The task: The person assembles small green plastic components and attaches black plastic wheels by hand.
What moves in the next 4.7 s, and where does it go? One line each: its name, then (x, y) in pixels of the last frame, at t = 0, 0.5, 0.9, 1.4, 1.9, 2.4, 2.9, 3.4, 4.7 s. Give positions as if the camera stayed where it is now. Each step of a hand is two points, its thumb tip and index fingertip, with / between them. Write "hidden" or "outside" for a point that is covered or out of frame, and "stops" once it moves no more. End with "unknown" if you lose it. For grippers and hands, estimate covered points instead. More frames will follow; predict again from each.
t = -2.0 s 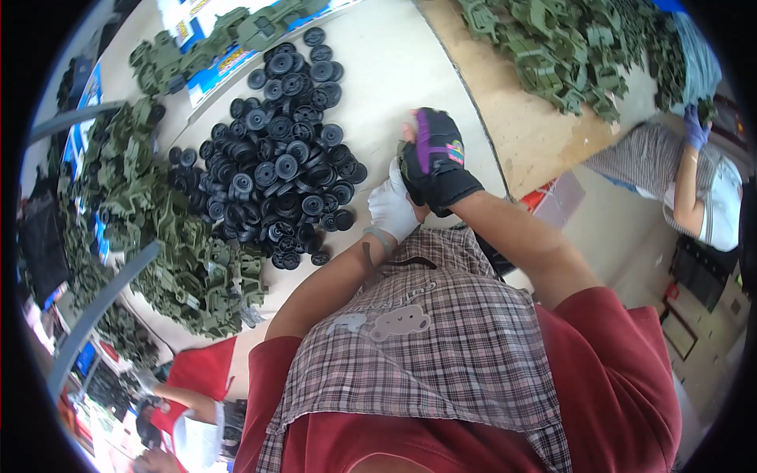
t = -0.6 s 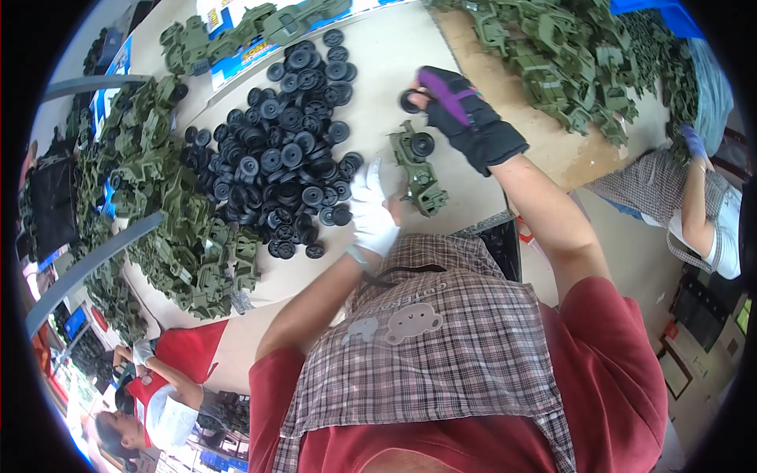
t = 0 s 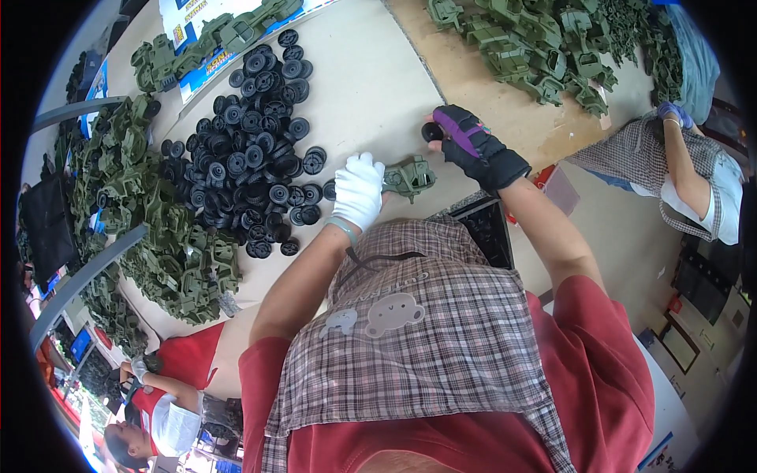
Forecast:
green plastic toy car body: (400, 179) (400, 180) (399, 182) (402, 186) (425, 210) (411, 199) (393, 193) (382, 171) (367, 152)
black plastic wheel: (432, 132) (420, 166) (427, 175) (434, 186) (442, 196) (419, 178) (402, 161) (386, 144) (379, 121)
black plastic wheel: hidden hidden hidden hidden hidden hidden (310, 132) (417, 125) (435, 149)
left hand: (383, 192)/(376, 173) (384, 194)/(378, 175) (386, 191)/(381, 175) (390, 184)/(387, 182) (405, 216)/(406, 196) (397, 209)/(394, 185) (374, 196)/(374, 184) (369, 192)/(366, 166) (363, 184)/(341, 145)
right hand: (436, 146)/(435, 130) (437, 178)/(415, 156) (401, 146)/(405, 139) (394, 164)/(409, 143) (346, 166)/(331, 153) (330, 164)/(315, 159) (328, 154)/(310, 139) (419, 138)/(412, 116) (436, 164)/(431, 140)

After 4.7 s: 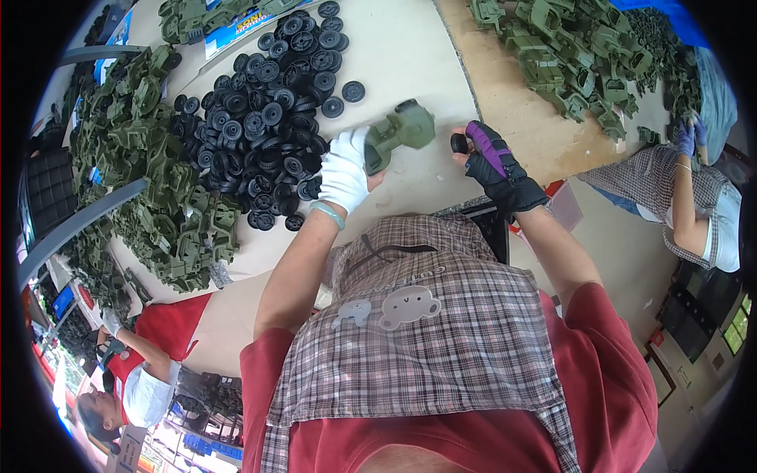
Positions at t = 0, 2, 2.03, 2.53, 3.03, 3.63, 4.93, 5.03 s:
green plastic toy car body: (390, 136) (415, 159) (416, 160) (417, 151) (413, 160) (419, 168) (428, 164) (428, 166)
black plastic wheel: (352, 91) (352, 91) (352, 91) (352, 91) (399, 121) (455, 162) hidden hidden
left hand: (381, 167)/(366, 124) (422, 174)/(398, 129) (423, 174)/(399, 128) (424, 176)/(404, 127) (423, 180)/(381, 138) (401, 173)/(406, 152) (414, 171)/(414, 165) (416, 171)/(415, 165)
right hand: (458, 158)/(456, 134) (404, 127)/(398, 114) (405, 120)/(402, 109) (418, 92)/(425, 86) (353, 86)/(351, 77) (452, 154)/(451, 151) (417, 162)/(423, 141) (413, 165)/(418, 143)

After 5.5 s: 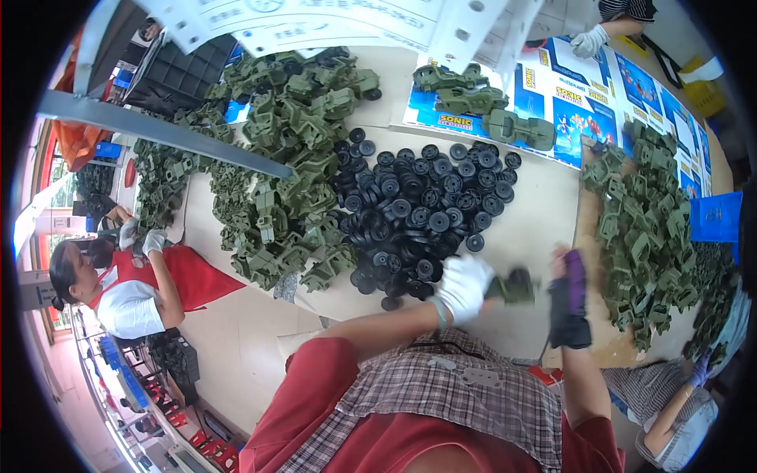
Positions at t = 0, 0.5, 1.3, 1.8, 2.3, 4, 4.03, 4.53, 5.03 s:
green plastic toy car body: hidden hidden (551, 281) (493, 283) (499, 293) (499, 298) stops
black plastic wheel: hidden hidden hidden hidden (540, 273) (519, 293) (520, 293) hidden hidden
left hand: (488, 295)/(483, 277) (280, 96)/(284, 104) (513, 317)/(507, 297) (495, 308)/(469, 258) (488, 317)/(486, 268) (493, 321)/(487, 270) (494, 320)/(487, 269) (495, 326)/(490, 276) (499, 327)/(493, 276)
right hand: (556, 263)/(557, 253) (560, 285)/(573, 273) (552, 313)/(568, 293) (486, 210)/(488, 185) (538, 271)/(540, 262) (517, 306)/(521, 279) (518, 306)/(521, 278) (511, 263)/(512, 257) (515, 257)/(520, 254)

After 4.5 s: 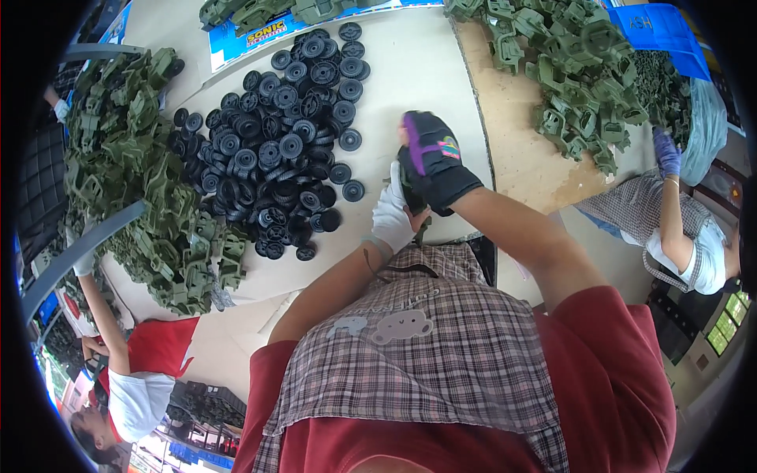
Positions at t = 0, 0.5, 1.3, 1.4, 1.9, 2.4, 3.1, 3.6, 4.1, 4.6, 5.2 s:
green plastic toy car body: hidden (414, 50) (438, 49) (472, 67) (476, 85) stops
black plastic wheel: hidden hidden hidden hidden hidden (429, 173) (425, 177) (425, 181) (431, 189) hidden hidden
left hand: (428, 211)/(392, 164) (432, 211)/(395, 162) (392, 189)/(403, 160) (400, 183)/(422, 164) (404, 213)/(388, 187) (402, 212)/(389, 192) (402, 209)/(389, 191) (403, 212)/(392, 193) (409, 215)/(398, 198) stops
right hand: (402, 141)/(401, 134) (406, 131)/(410, 126) (451, 85)/(458, 51) (474, 83)/(484, 51) (363, 78)/(348, 55) (439, 187)/(424, 157) (436, 187)/(428, 169) (436, 192)/(430, 172) (438, 203)/(437, 186) (407, 193)/(404, 173) (411, 190)/(401, 176)

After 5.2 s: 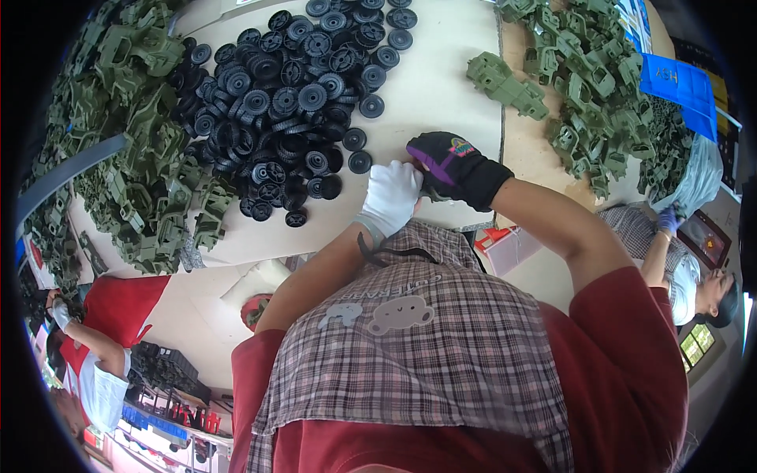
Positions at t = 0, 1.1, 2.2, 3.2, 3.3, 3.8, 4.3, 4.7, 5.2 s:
green plastic toy car body: (427, 188) (409, 169) (407, 170) (403, 183) (404, 189) (403, 176) (422, 171) (416, 172) (411, 182)
black plastic wheel: hidden (456, 159) (435, 172) hidden hidden (418, 153) (400, 136) (403, 129) (386, 157)
black plastic wheel: hidden (429, 113) (429, 113) (429, 113) (429, 113) (429, 113) (468, 146) (445, 187) (438, 181)
left hand: (416, 198)/(410, 180) (387, 164)/(382, 148) (397, 200)/(395, 161) (399, 205)/(391, 168) (401, 205)/(394, 169) (410, 204)/(395, 176) (387, 180)/(414, 135) (389, 161)/(415, 132) (392, 191)/(400, 157)
right hand: (420, 172)/(413, 156) (452, 154)/(453, 148) (435, 187)/(434, 159) (412, 142)/(413, 129) (405, 157)/(400, 140) (439, 115)/(440, 98) (463, 162)/(463, 138) (449, 203)/(440, 175) (444, 173)/(444, 148)

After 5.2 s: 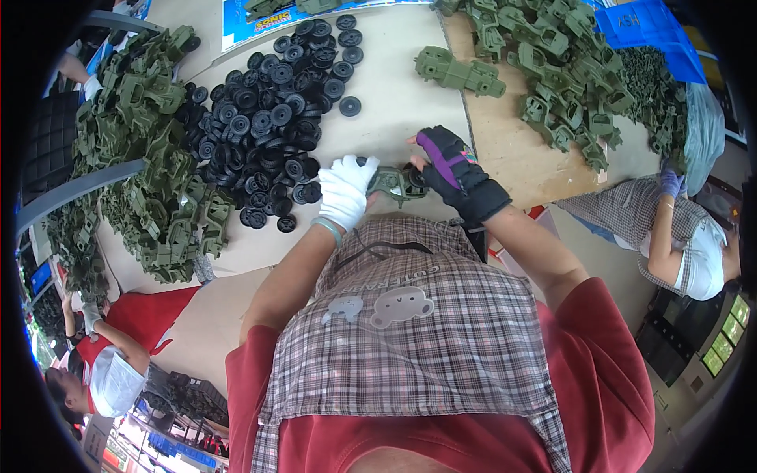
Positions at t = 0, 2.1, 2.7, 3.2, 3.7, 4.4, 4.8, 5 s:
green plastic toy car body: hidden (186, 98) (337, 156) (387, 178) (386, 176) (379, 192) (394, 190) (388, 187)
black plastic wheel: (350, 106) (352, 107) (413, 143) (421, 162) (401, 173) hidden hidden hidden
left hand: (373, 193)/(374, 160) (185, 84)/(144, 104) (333, 167)/(315, 117) (383, 204)/(368, 160) (380, 209)/(363, 160) (390, 200)/(364, 162) (407, 209)/(389, 173) (402, 203)/(388, 172)
right hand: (413, 166)/(409, 143) (358, 121)/(359, 109) (414, 155)/(415, 136) (421, 173)/(425, 147) (407, 188)/(397, 163) (366, 168)/(356, 158) (374, 163)/(362, 152) (380, 138)/(382, 126)

